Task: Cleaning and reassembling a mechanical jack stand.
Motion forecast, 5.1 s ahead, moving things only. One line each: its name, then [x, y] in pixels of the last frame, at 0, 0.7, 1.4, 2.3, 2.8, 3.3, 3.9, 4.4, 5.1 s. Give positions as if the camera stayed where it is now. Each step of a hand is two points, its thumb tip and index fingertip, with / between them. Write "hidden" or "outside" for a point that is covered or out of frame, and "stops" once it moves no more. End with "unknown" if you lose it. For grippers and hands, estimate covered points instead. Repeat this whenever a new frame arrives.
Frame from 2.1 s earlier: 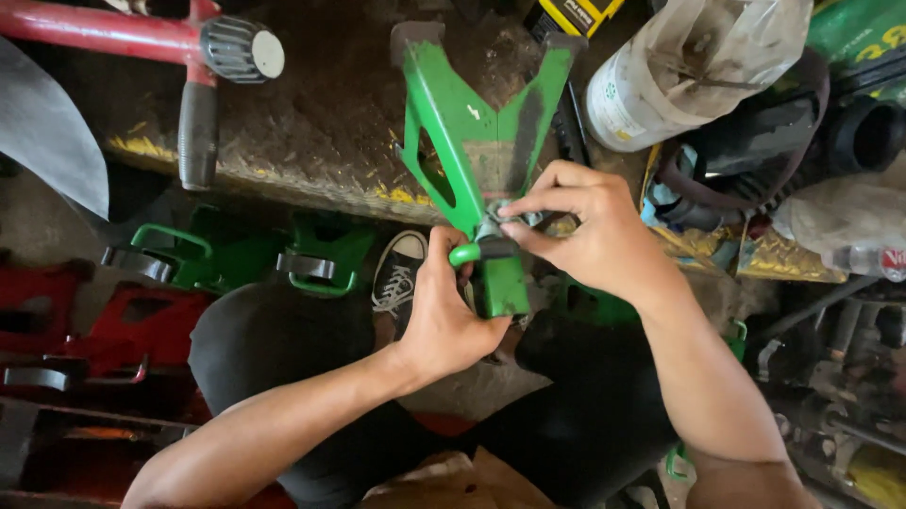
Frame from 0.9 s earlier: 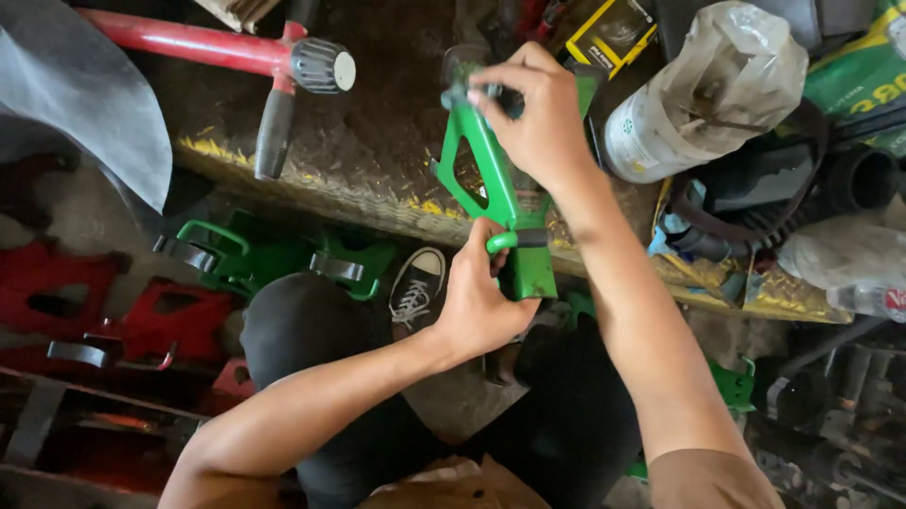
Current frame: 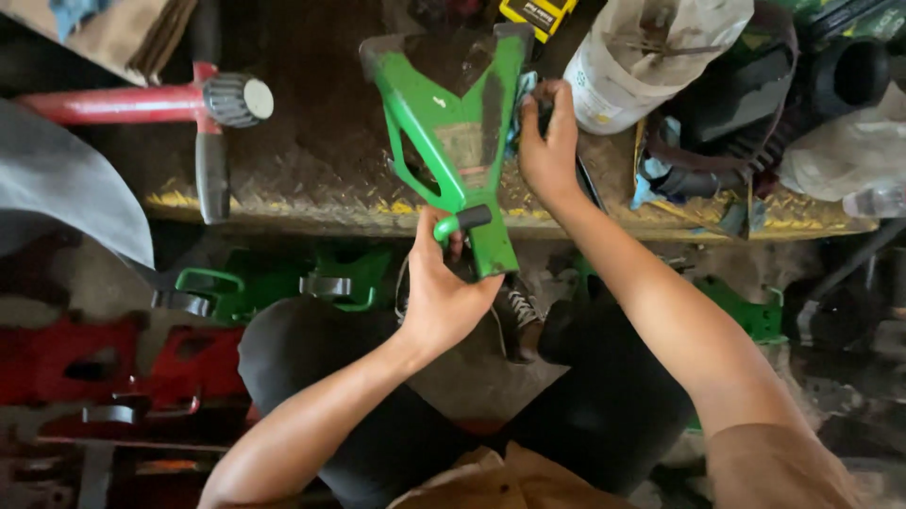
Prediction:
small blue cleaning rag: [521, 106] [525, 93] [512, 164] [502, 181] [501, 138] [517, 85] [466, 172] [455, 179] [468, 262]
left hand: [503, 254]/[462, 233] [506, 251]/[467, 226] [503, 251]/[470, 221] [496, 242]/[459, 217] [481, 242]/[451, 221] [479, 238]/[449, 218] [480, 254]/[444, 223] stops
right hand: [525, 101]/[533, 98] [529, 94]/[537, 82] [516, 164]/[530, 153] [505, 187]/[505, 189] [505, 145]/[511, 133] [523, 89]/[530, 76] [461, 198]/[459, 183] [461, 193]/[451, 178] [474, 249]/[471, 230]

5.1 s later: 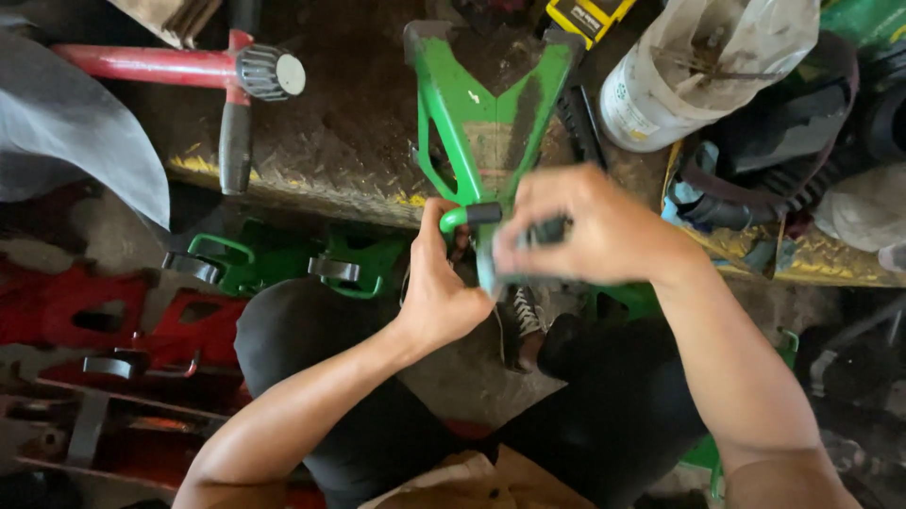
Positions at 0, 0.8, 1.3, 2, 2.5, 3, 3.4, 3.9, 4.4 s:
green jack stand base: [486, 141] [507, 116] [502, 95] [495, 104] [490, 102] [492, 102] [499, 86] [491, 92] [489, 86]
small blue cleaning rag: [491, 266] [540, 220] [527, 187] [526, 192] [535, 198] [495, 244] [502, 200] [492, 208] [514, 189]
left hand: [506, 262]/[470, 220] [512, 211]/[484, 177] [507, 170]/[475, 147] [503, 170]/[471, 144] [514, 175]/[473, 143] [513, 160]/[476, 130] [511, 115]/[477, 112] [511, 115]/[477, 114] [505, 137]/[473, 125]
right hand: [499, 254]/[499, 235] [546, 226]/[540, 204] [527, 203]/[532, 172] [528, 209]/[531, 182] [538, 228]/[546, 181] [505, 251]/[508, 226] [507, 210]/[525, 192] [496, 217]/[510, 197] [506, 197]/[518, 175]

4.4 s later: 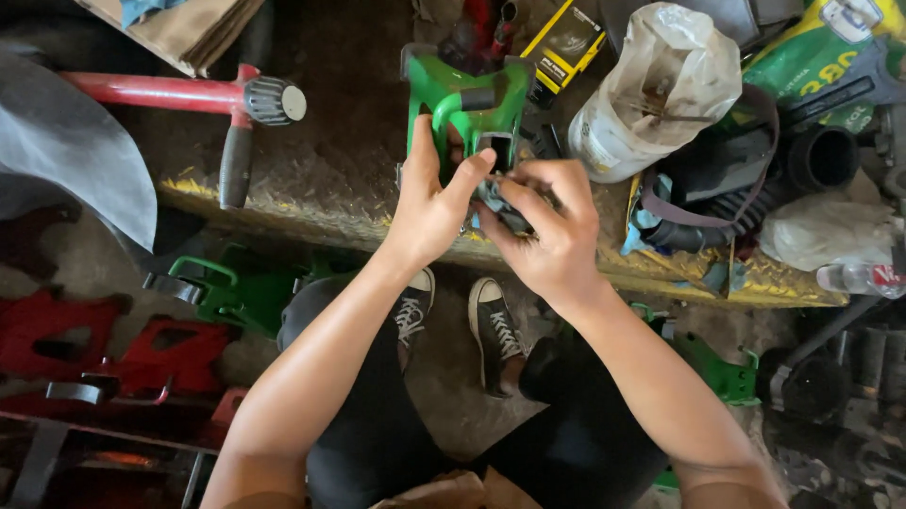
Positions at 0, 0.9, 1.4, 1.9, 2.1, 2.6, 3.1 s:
green jack stand base: [474, 110] [461, 124] [453, 115] [459, 121] [456, 111] [461, 90] [459, 83]
small blue cleaning rag: [495, 198] [493, 136] [441, 146] [443, 150] [414, 159] [449, 126] [465, 133]
left hand: [488, 153]/[459, 144] [447, 141]/[463, 159] [440, 165]/[453, 178] [411, 153]/[437, 152] [414, 145]/[433, 126] [415, 118]/[438, 108] [410, 110]/[431, 105]
right hand: [489, 207]/[500, 184] [505, 134]/[509, 109] [443, 144]/[446, 136] [433, 160]/[435, 144] [439, 180]/[416, 123] [459, 152]/[458, 122] [456, 185]/[501, 101]

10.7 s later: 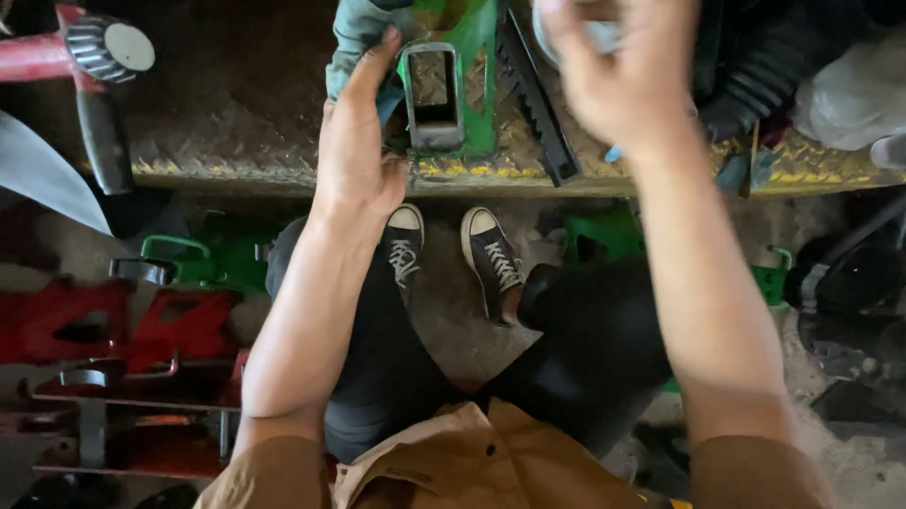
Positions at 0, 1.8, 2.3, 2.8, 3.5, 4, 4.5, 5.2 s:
green jack stand base: [446, 71] [441, 110] [449, 94] [457, 73] [461, 72] [472, 73] stops
small blue cleaning rag: [362, 45] [385, 84] hidden hidden [501, 77] [531, 83] [516, 134] [508, 117]
left hand: [384, 42]/[394, 14] [419, 85]/[393, 15] [423, 68]/[395, 45] [416, 47]/[391, 62] [422, 58]/[398, 70] [425, 80]/[406, 73] [421, 57]/[405, 66] [434, 66]/[419, 60]
right hand: [535, 11]/outside [429, 113]/[368, 52] unknown

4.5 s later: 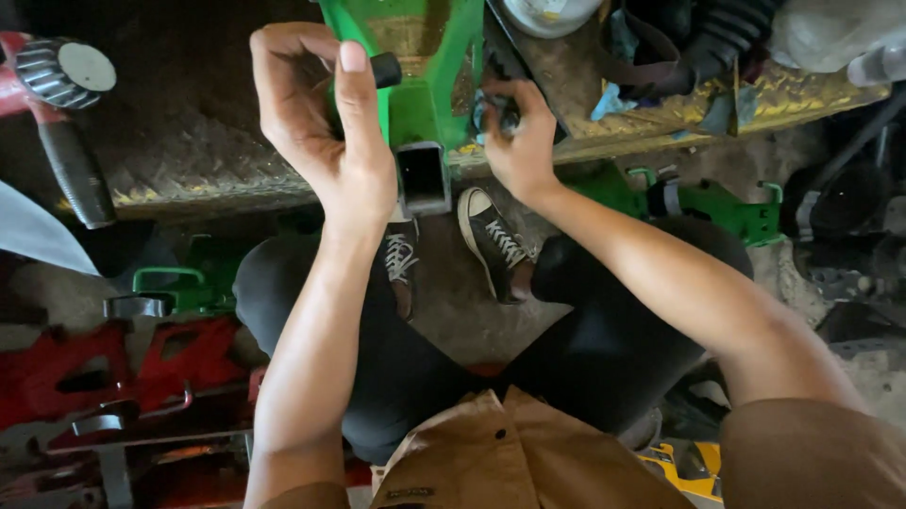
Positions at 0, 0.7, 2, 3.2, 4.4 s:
green jack stand base: [413, 59] [419, 59] [440, 93] [460, 92] [478, 92]
small blue cleaning rag: [490, 116] [479, 99] [460, 137] [488, 160] [488, 136]
left hand: [360, 56]/[348, 67] [375, 64]/[360, 59] [358, 56]/[336, 29] [375, 59]/[349, 20] [364, 52]/[359, 40]
right hand: [494, 103]/[492, 89] [494, 106]/[501, 101] [467, 146]/[468, 126] [490, 178]/[493, 161] [497, 173]/[491, 151]

